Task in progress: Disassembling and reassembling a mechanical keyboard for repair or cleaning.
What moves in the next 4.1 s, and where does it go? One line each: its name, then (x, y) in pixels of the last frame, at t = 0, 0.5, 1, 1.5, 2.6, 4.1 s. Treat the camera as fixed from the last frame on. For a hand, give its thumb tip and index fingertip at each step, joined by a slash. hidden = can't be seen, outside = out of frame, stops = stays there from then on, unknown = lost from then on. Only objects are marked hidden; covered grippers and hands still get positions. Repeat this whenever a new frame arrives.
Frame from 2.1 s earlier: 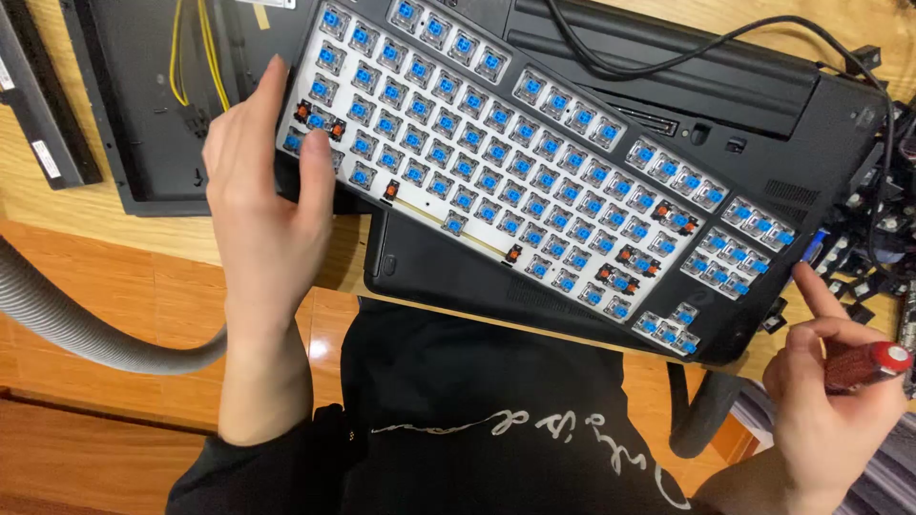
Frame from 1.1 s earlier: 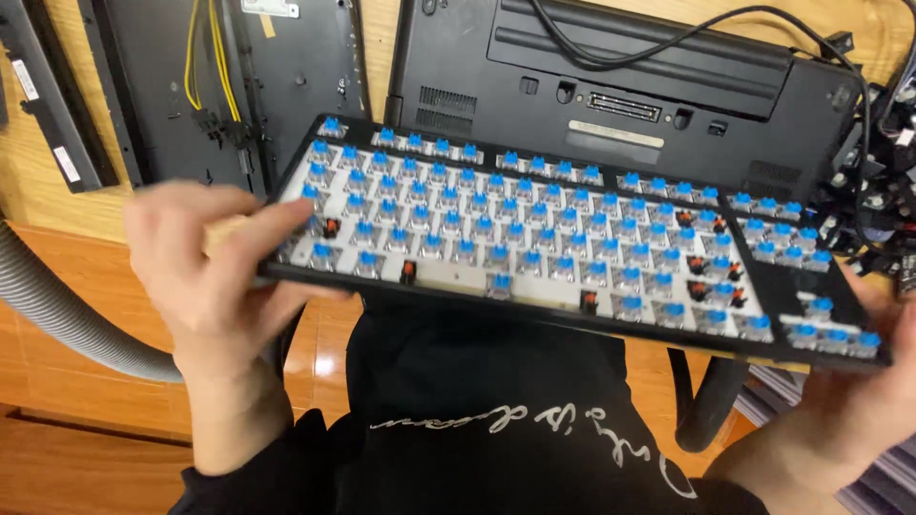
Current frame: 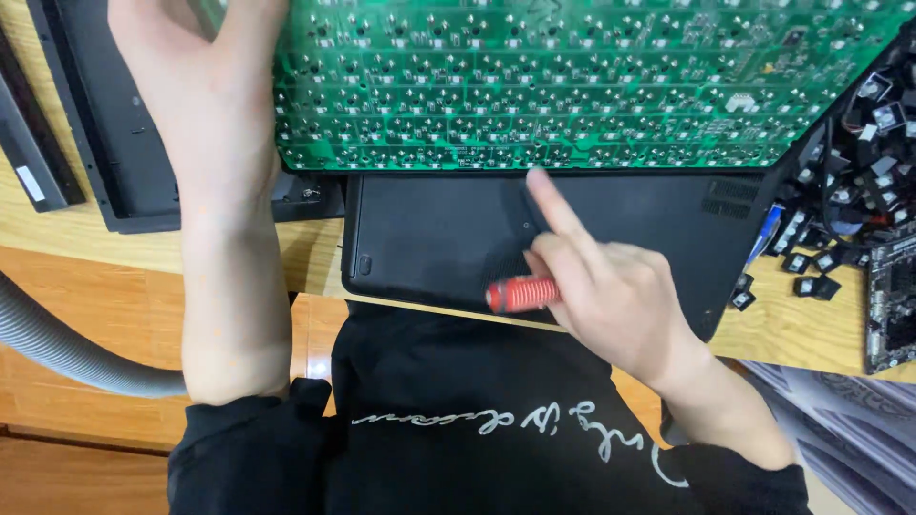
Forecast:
mechanical keyboard without keycaps: (551, 54) (554, 186) (534, 215) (565, 202) (537, 212) (581, 86)
red-handled screwdriver: (532, 293) (513, 288) (537, 303) (561, 318) (869, 362) hidden
left hand: outside (140, 168)/(232, 183) (278, 283)/(277, 273) (330, 222)/(290, 196) (304, 165)/(265, 124) (202, 87)/outside
right hand: (542, 270)/(558, 256) (529, 271)/(526, 237) (529, 317)/(520, 272) (534, 340)/(518, 299) (804, 331)/(803, 321) unknown

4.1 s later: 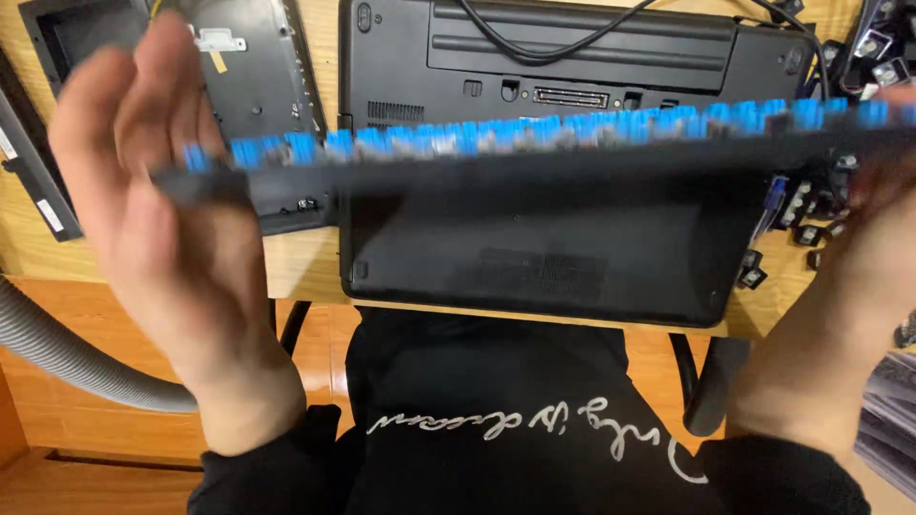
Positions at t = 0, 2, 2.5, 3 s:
mechanical keyboard without keycaps: (544, 143) (547, 74) (515, 67) (532, 275)
left hand: (159, 210)/(143, 99) (220, 74)/(223, 52) (182, 86)/(182, 42) (90, 281)/(239, 322)

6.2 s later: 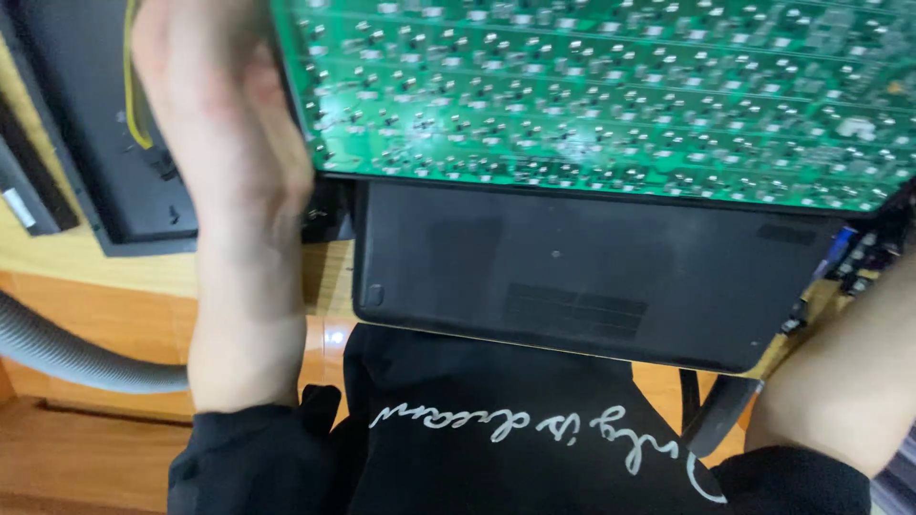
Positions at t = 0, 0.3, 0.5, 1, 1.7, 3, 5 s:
mechanical keyboard without keycaps: (608, 64) (594, 59) (582, 57) (590, 61) (601, 74) (641, 294) (612, 25)
left hand: outside/(237, 24) outside outside/(255, 24) outside outside (30, 196)/(192, 268) outside

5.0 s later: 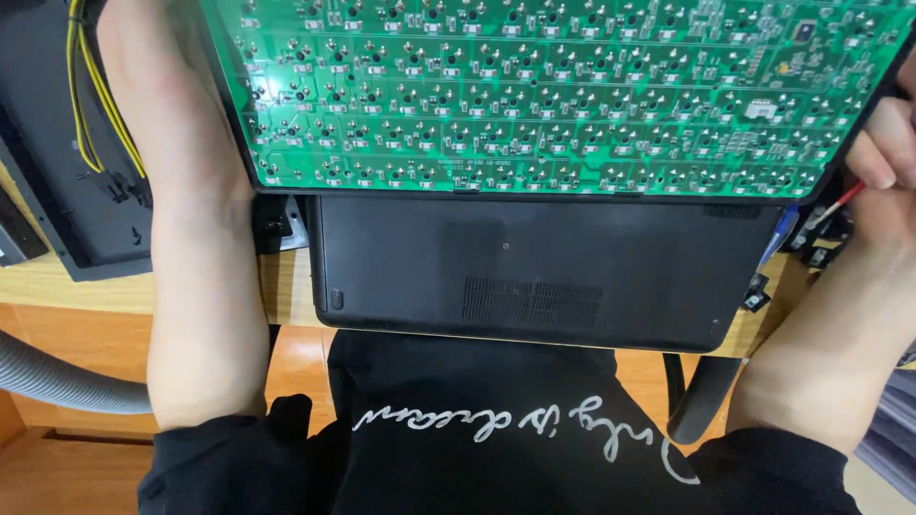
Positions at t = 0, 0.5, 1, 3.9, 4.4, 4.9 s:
mechanical keyboard without keycaps: (551, 72) (549, 78) (550, 98) (522, 93) (545, 99) (552, 92)
red-handled screwdriver: hidden hidden (832, 212) (788, 374) (901, 327) (908, 293)
left hand: outside/(212, 2) outside/(210, 13) outside/(232, 26) (244, 82)/(274, 83) (186, 46)/(204, 39) (199, 17)/outside

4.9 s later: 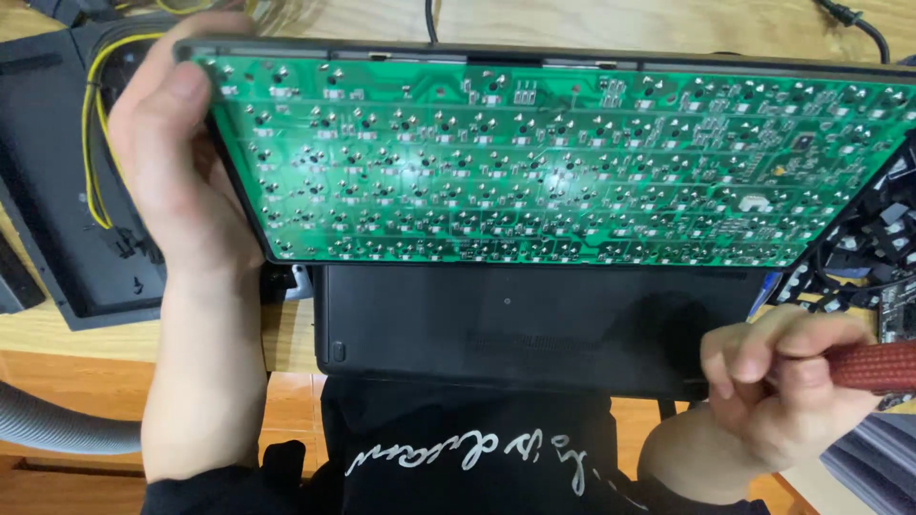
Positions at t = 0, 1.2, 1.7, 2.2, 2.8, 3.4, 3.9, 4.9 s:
mechanical keyboard without keycaps: (544, 164) (517, 166) (538, 158) (547, 160) (538, 160) (553, 266) (549, 331) (531, 324)
red-handled screwdriver: (866, 368) outside (512, 503) (512, 485) (529, 413) (773, 442) (849, 399) (754, 426)
left hand: (185, 92)/(243, 45) (171, 96)/(221, 101) (183, 92)/(229, 110) (191, 96)/(235, 112) (159, 92)/(216, 131) (66, 273)/(153, 231) (148, 389)/(240, 399) (247, 296)/(179, 223)
right hand: (803, 365)/(790, 339) outside/(492, 471) (530, 491)/(504, 444) (527, 464)/(508, 429) (540, 413)/(535, 374) (887, 401)/(826, 399) (812, 420)/(792, 406) (723, 429)/(730, 418)

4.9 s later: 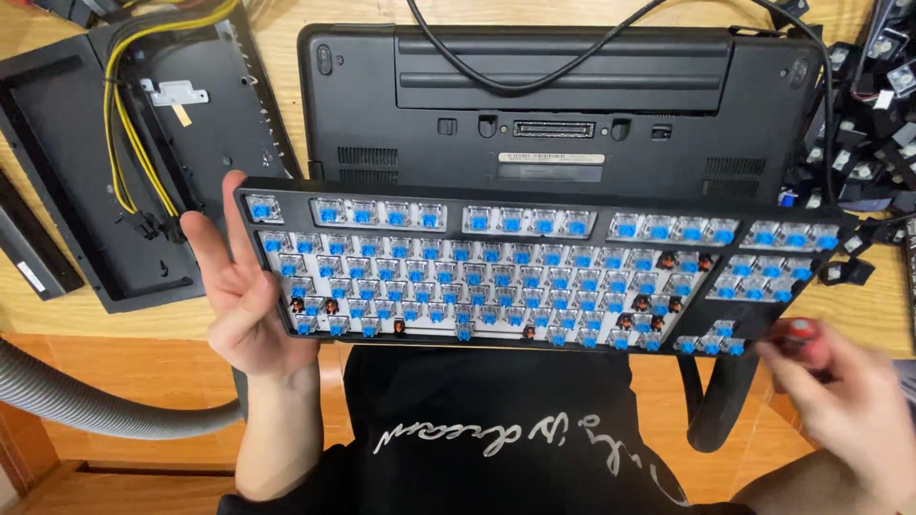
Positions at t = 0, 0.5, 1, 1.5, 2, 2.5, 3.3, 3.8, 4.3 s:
mechanical keyboard without keycaps: (537, 269) (525, 261) (531, 261) (537, 264) (546, 240) (536, 222) stops
red-handled screwdriver: (801, 345) (868, 353) (883, 354) (883, 349) (908, 310) (891, 314) (864, 318) (866, 323) (874, 312)
left hand: (267, 279)/(194, 220) (272, 275)/(186, 213) (256, 272)/(230, 180) (304, 270)/(282, 202) (330, 256)/(323, 209) (477, 172)/(481, 119) (484, 154)/(480, 160) (486, 177)/(459, 171) (461, 185)/(460, 140)
right hand: (767, 352)/(774, 341) (804, 351)/(800, 353) (830, 346)/(823, 367) (834, 343)/(828, 335) (850, 318)/(846, 300) (833, 296)/(813, 296) (810, 301)/(810, 290) (816, 303)/(806, 292) (811, 303)/(807, 303)

